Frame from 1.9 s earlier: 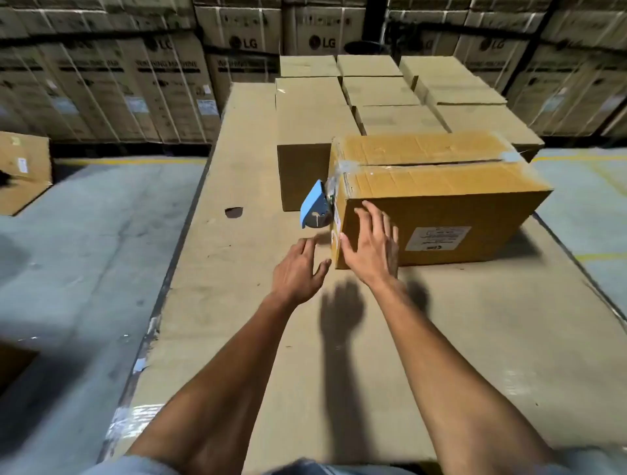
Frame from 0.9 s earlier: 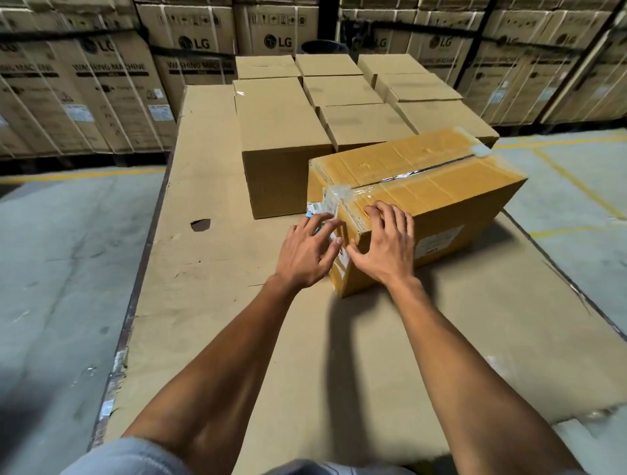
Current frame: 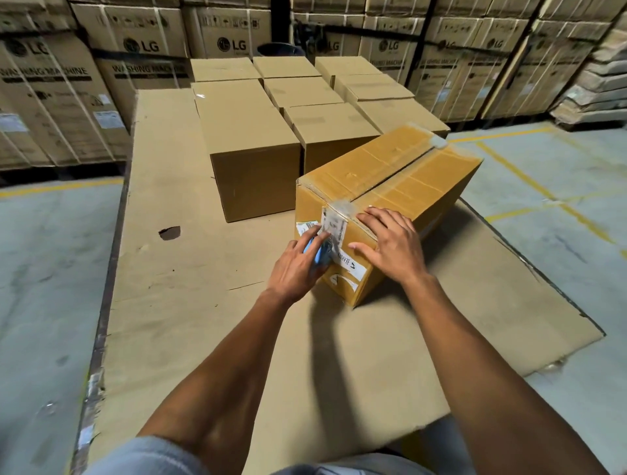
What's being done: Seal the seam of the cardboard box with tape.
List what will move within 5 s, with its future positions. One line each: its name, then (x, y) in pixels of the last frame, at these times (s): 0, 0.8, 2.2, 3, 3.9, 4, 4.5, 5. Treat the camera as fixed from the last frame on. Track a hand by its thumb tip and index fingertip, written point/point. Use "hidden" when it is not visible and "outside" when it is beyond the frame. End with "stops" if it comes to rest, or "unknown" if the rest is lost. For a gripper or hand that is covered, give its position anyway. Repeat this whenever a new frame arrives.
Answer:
blue tape cutter with tape roll: (319, 251) (326, 262) (323, 247) (323, 248) (319, 252) (319, 253) (329, 266) (315, 255)
left hand: (327, 267)/(324, 232) (325, 278)/(324, 240) (318, 274)/(330, 240) (323, 268)/(331, 238) (323, 272)/(330, 236) (323, 272)/(329, 237) (329, 283)/(329, 254) (316, 278)/(323, 244)
right hand: (351, 241)/(363, 215) (341, 224)/(362, 201) (336, 240)/(359, 204) (340, 241)/(358, 205) (335, 239)/(358, 203) (335, 237)/(357, 203) (334, 245)/(359, 204) (338, 245)/(360, 205)

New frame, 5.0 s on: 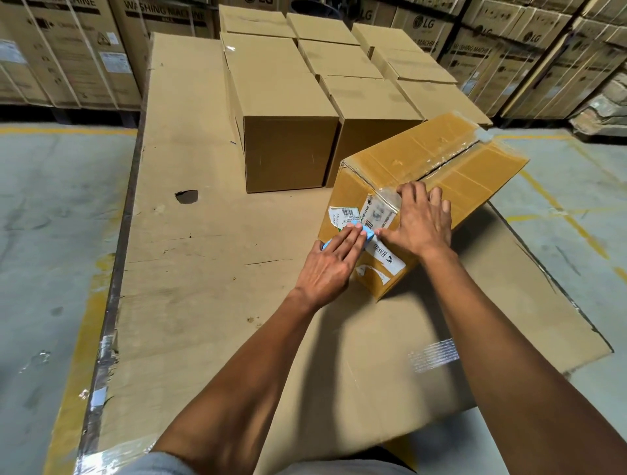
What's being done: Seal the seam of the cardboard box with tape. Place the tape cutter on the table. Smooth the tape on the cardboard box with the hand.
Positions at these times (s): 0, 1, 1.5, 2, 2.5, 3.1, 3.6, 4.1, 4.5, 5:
blue tape cutter with tape roll: (352, 241) (346, 229) (330, 238) (305, 241) (316, 233) (289, 261) (281, 268) (280, 264) (253, 260) (253, 260)
left hand: (346, 264)/(358, 230) (348, 254)/(350, 219) (331, 220)/(333, 205) (308, 215)/(311, 206) (320, 254)/(330, 209) (287, 267)/(293, 249) (280, 265)/(290, 250) (280, 264)/(284, 234) (338, 211)/(326, 193) (386, 188)/(334, 182)
right hand: (375, 233)/(405, 193) (376, 202)/(407, 188) (361, 230)/(341, 187) (322, 216)/(318, 207) (323, 210)/(318, 212) (303, 278)/(297, 251) (294, 275)/(287, 252) (302, 263)/(291, 236) (351, 210)/(345, 182) (395, 200)/(410, 183)

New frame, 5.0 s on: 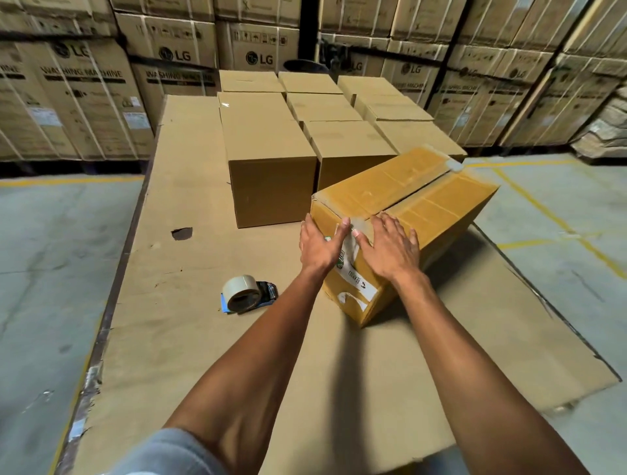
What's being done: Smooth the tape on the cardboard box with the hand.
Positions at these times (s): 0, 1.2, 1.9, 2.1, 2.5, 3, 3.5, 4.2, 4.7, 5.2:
left hand: (349, 217)/(307, 214) (354, 236)/(355, 221) (347, 239)/(351, 219) (351, 230)/(351, 218) (347, 241)/(350, 221) (346, 242)/(350, 221) (349, 232)/(349, 220) (351, 241)/(349, 221) (362, 226)/(356, 198) (369, 220)/(345, 192)
right hand: (357, 228)/(374, 212) (355, 247)/(375, 215) (352, 244)/(373, 224) (352, 232)/(372, 223) (350, 251)/(373, 223) (352, 250)/(371, 224) (353, 240)/(371, 224) (354, 248)/(373, 223) (366, 227)/(403, 207) (375, 224)/(401, 211)

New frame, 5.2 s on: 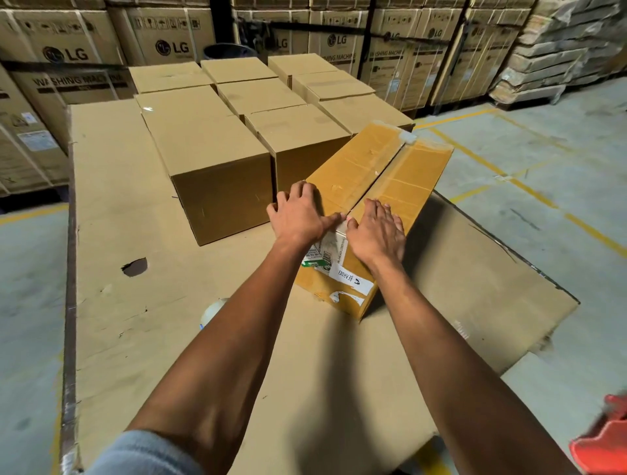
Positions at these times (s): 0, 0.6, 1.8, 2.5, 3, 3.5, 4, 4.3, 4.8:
left hand: (344, 213)/(312, 187) (346, 209)/(311, 184) (345, 213)/(314, 199) (328, 214)/(291, 200) (318, 230)/(288, 225) (327, 237)/(298, 230) (333, 244)/(303, 234) (387, 233)/(351, 204) (364, 241)/(343, 220)
right hand: (352, 216)/(374, 196) (354, 216)/(374, 198) (353, 218)/(359, 199) (333, 211)/(356, 194) (340, 211)/(352, 192) (340, 211)/(352, 194) (354, 213)/(352, 194) (370, 206)/(357, 197) (369, 214)/(356, 206)

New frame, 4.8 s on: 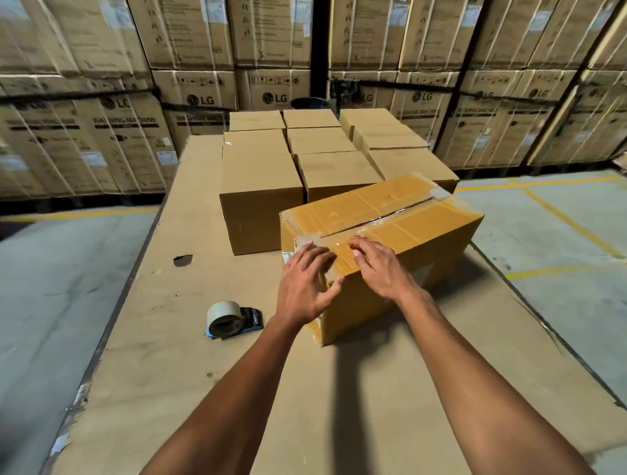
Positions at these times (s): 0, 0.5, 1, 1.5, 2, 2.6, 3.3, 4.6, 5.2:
orange-brown cardboard box with labels: (378, 250) (373, 244) (361, 232) (368, 231) stops
blue tape cutter with tape roll: (232, 320) (232, 320) (232, 320) (232, 320) (235, 318) (244, 321) (244, 319) (245, 310) (238, 307)
left hand: (342, 276)/(332, 253) (332, 266)/(325, 235) (316, 246)/(309, 217) (271, 281)/(262, 248) (231, 325)/(223, 297) (239, 325)/(239, 302) (238, 315)/(239, 299) (236, 304)/(236, 294) (220, 301)/(227, 289)
right hand: (355, 252)/(349, 244) (372, 254)/(392, 219) (360, 240)/(373, 213) (312, 267)/(309, 248) (259, 319)/(262, 305) (253, 314)/(256, 316) (262, 312)/(261, 315) (264, 309)/(262, 306) (263, 300)/(260, 298)

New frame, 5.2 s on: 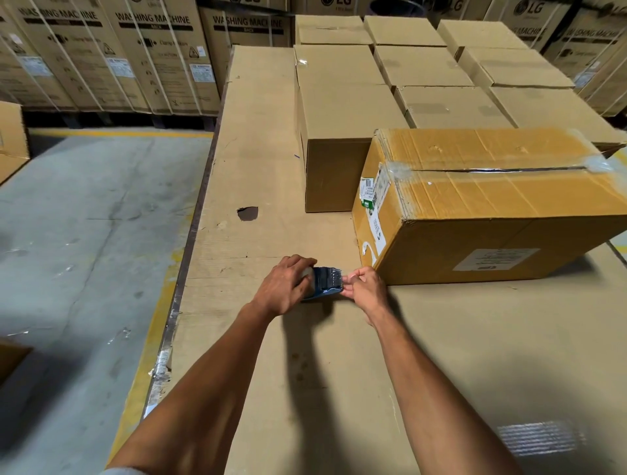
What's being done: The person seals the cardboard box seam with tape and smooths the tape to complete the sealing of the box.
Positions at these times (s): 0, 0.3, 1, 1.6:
blue tape cutter with tape roll: (320, 282) (324, 285) (313, 268) (319, 272)
left hand: (308, 278)/(312, 262) (325, 290)/(317, 270) (301, 279)/(307, 257) (325, 264)/(317, 238)
right hand: (352, 277)/(350, 277) (352, 284)/(350, 282) (338, 271)/(339, 265) (349, 259)/(341, 249)

